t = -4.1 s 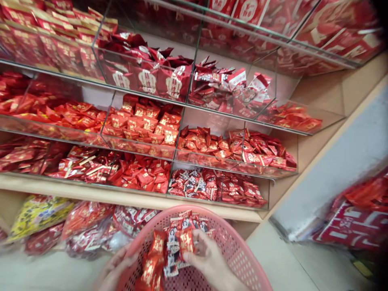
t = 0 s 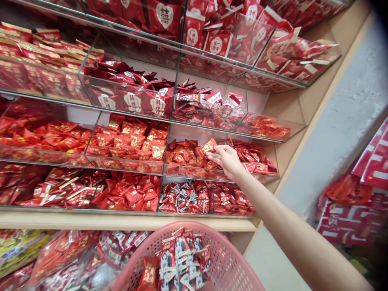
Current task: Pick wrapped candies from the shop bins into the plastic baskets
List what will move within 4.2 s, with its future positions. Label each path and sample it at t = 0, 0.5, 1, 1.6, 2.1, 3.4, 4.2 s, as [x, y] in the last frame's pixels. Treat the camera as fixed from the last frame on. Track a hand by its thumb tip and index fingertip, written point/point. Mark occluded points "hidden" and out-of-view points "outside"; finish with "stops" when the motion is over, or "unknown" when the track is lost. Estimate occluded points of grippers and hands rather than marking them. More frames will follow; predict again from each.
red candy packet with gold print: [207, 150] [205, 157] [173, 239] [149, 279] [148, 287] outside outside
right hand: [216, 146]/[219, 148] [213, 160]/[213, 161] [187, 242]/[186, 230] [162, 279]/[160, 283] [162, 287]/outside outside outside

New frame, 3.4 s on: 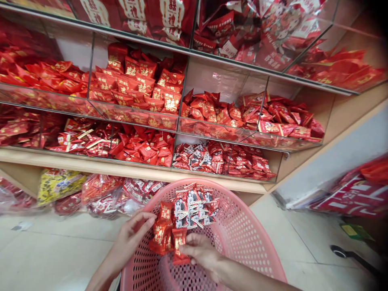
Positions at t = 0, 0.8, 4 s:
right hand: [178, 248]/[182, 246] [175, 243]/[184, 240] [208, 185]/[207, 189]

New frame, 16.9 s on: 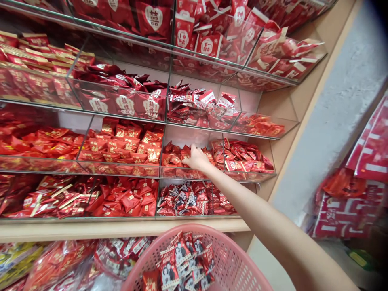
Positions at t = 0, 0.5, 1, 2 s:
red candy packet with gold print: hidden [203, 181] [197, 256] outside
right hand: [184, 161]/[190, 150] [210, 178]/[201, 173] [196, 250]/[193, 248] outside

